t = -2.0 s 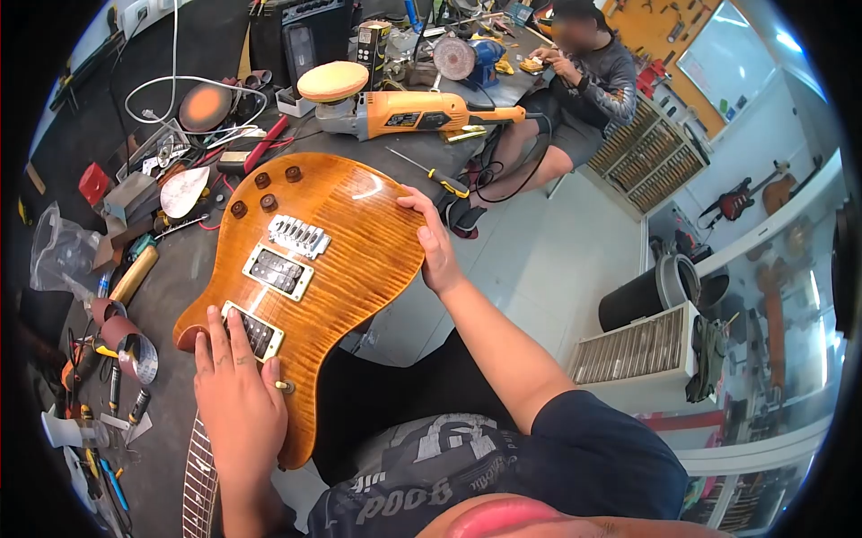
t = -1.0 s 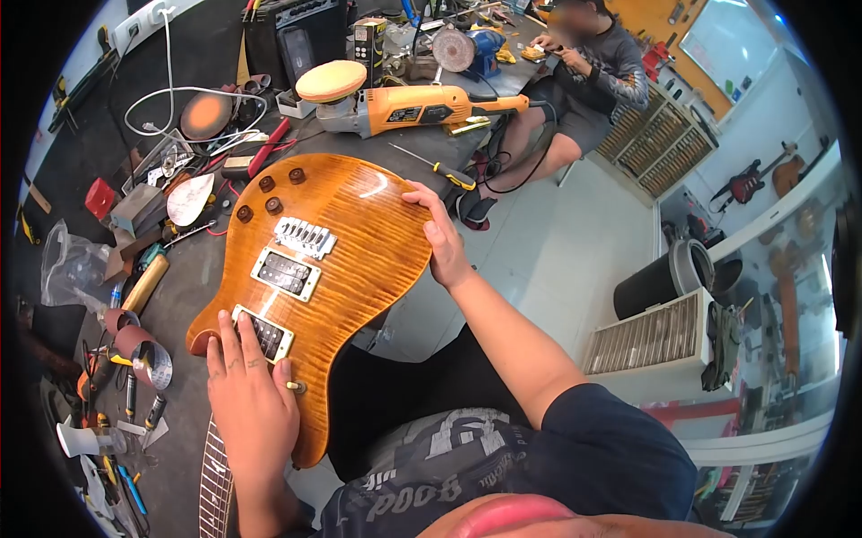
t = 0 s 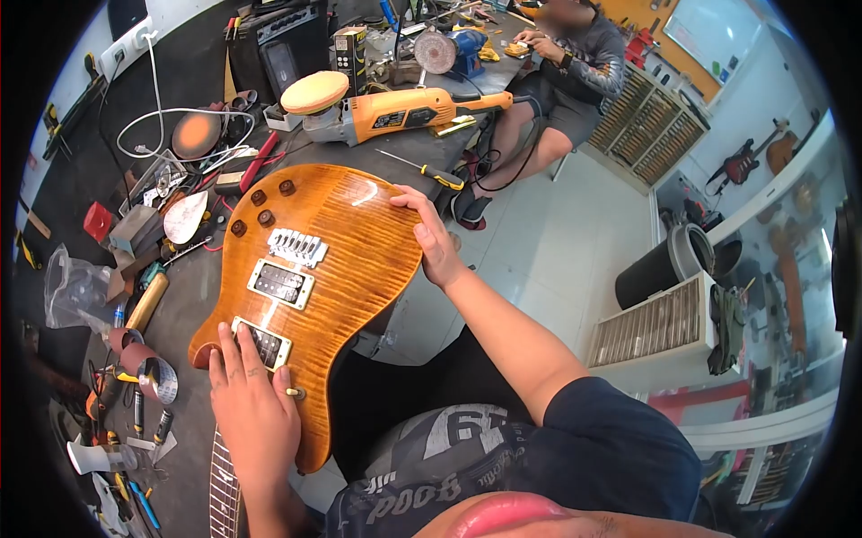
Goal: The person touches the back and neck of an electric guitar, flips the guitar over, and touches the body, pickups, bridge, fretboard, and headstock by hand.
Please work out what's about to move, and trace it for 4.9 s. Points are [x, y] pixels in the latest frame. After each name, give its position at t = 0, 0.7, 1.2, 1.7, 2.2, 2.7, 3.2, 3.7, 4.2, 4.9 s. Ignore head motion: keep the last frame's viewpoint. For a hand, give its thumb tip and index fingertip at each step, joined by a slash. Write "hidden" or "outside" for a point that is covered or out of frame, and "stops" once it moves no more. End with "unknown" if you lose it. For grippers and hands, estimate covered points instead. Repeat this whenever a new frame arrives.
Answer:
amber flame-top electric guitar: [280, 284] [280, 284] [278, 285] [279, 283] [279, 284] [280, 283] [279, 284] [277, 287] [284, 285] [297, 296]
left hand: [275, 375]/[236, 328] [276, 375]/[237, 330] [273, 375]/[236, 332] [273, 373]/[236, 330] [276, 375]/[237, 328] [272, 374]/[236, 331] [273, 375]/[234, 332] [258, 429]/[212, 394] [243, 429]/[214, 398] [256, 446]/[228, 409]
right hand: [419, 225]/[395, 202] [418, 226]/[395, 202] [417, 226]/[392, 202] [420, 226]/[395, 201] [420, 226]/[396, 200] [420, 226]/[395, 201] [419, 224]/[396, 201] [415, 228]/[392, 203] [403, 226]/[394, 203] [411, 231]/[406, 218]

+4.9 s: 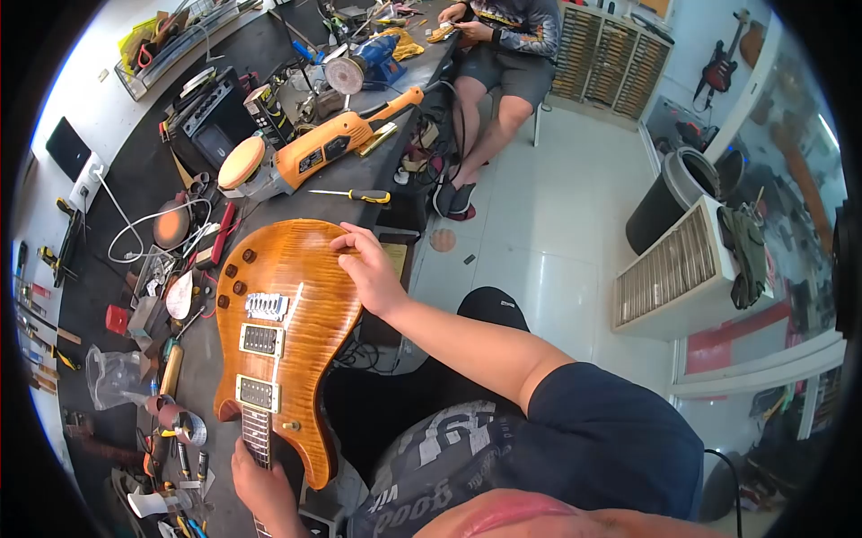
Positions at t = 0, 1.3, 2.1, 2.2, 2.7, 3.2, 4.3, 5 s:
amber flame-top electric guitar: [261, 340] [260, 336] [262, 336] [262, 335] [249, 338] [239, 343] [234, 341] [237, 336]
left hand: [266, 466]/[238, 439] [264, 457]/[233, 432] [264, 455]/[235, 435] [264, 457]/[239, 438] [247, 458]/[227, 439] [236, 445]/[222, 431] [226, 391]/[215, 378] [235, 378]/[219, 367]
right hand: [340, 259]/[334, 249] [385, 492]/[385, 483] [392, 373]/[395, 377] stops

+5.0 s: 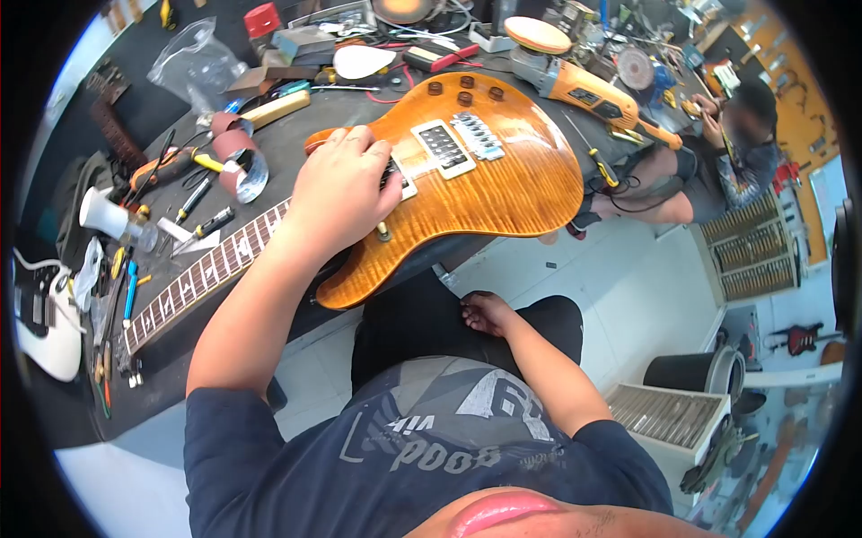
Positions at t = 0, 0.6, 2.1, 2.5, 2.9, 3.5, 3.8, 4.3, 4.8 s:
amber flame-top electric guitar: [442, 148] [442, 148] [434, 150] [434, 149] [438, 147] [434, 148] [424, 148] stops
left hand: [388, 178]/[381, 152] [389, 178]/[383, 149] [319, 220]/[320, 177] [319, 221]/[329, 171] [312, 224]/[314, 174] [315, 215]/[308, 177] stops
right hand: [464, 299]/[461, 302] [461, 300]/[459, 304] [463, 298]/[458, 303] [461, 298]/[457, 303] [463, 299]/[460, 303] [450, 302]/[449, 305] [433, 327]/[433, 314] [420, 170]/[423, 135] [415, 173]/[420, 133]

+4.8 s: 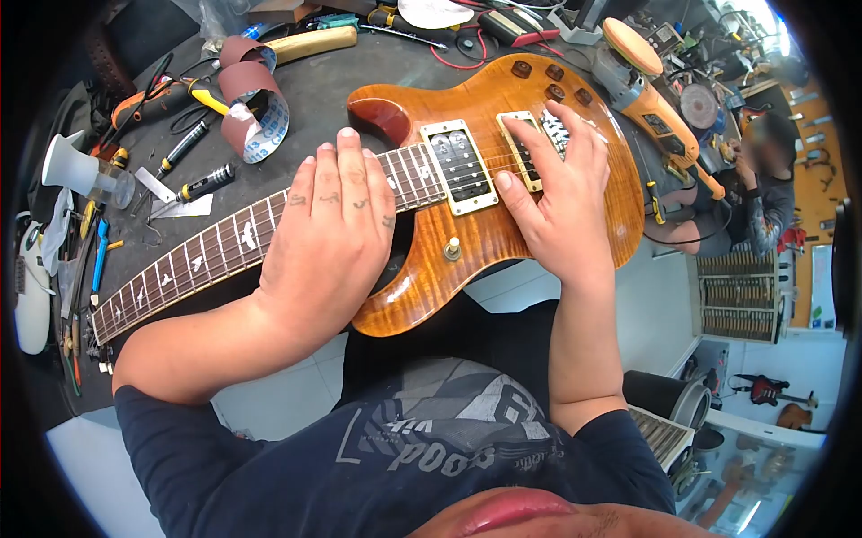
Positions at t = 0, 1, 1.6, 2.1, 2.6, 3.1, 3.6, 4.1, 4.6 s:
amber flame-top electric guitar: [517, 155] [531, 149] [530, 146] [517, 141] [520, 140] stops
right hand: [500, 176]/[514, 127] [518, 167]/[568, 109] [541, 158]/[574, 120] [535, 152]/[558, 113] [564, 134]/[552, 118] [566, 133]/[552, 115] [587, 132]/[573, 114] [582, 127]/[570, 116] [579, 127]/[568, 117]

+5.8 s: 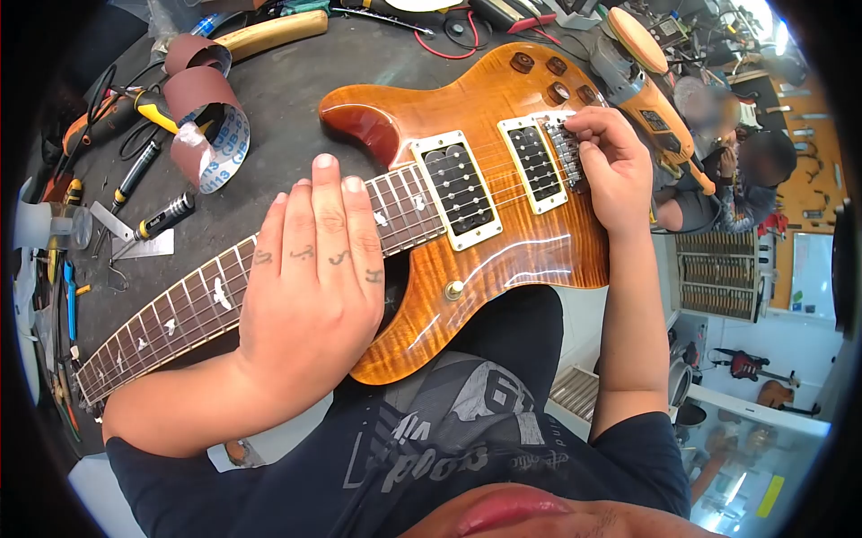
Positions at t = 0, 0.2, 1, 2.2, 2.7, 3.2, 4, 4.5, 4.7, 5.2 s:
right hand: [584, 146]/[571, 128] [583, 146]/[571, 129] [610, 129]/[610, 96] [588, 132]/[578, 118] [583, 135]/[572, 121] [584, 137]/[573, 118] [578, 140]/[571, 131] [579, 146]/[573, 136] [576, 146]/[571, 135] [556, 169]/[542, 139]

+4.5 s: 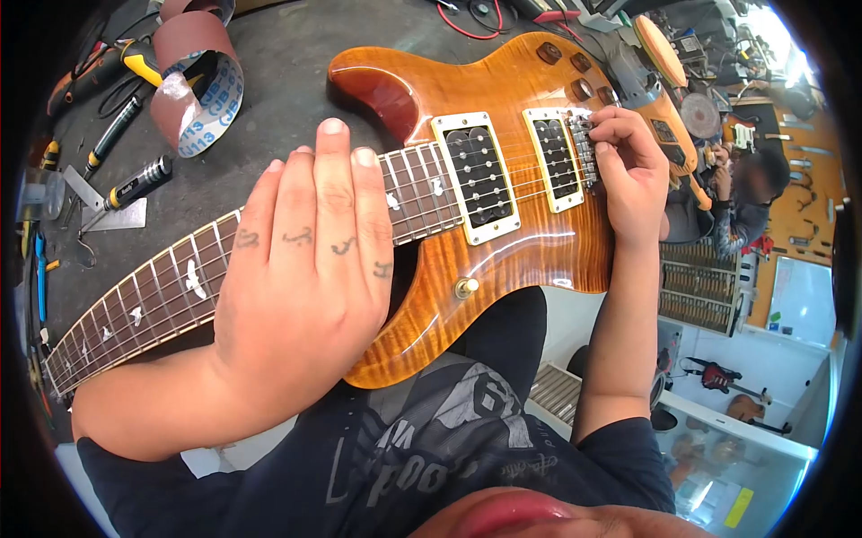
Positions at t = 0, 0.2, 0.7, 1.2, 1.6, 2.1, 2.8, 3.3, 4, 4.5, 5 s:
left hand: [330, 221]/[344, 155] [330, 224]/[344, 155] [327, 224]/[345, 154] [330, 227]/[346, 156] [343, 225]/[342, 163] stops
right hand: [597, 146]/[594, 136] [596, 146]/[593, 134] [577, 167]/[566, 134] [578, 167]/[561, 132] [578, 167]/[564, 132] [578, 169]/[564, 142] [607, 135]/[599, 121] stops

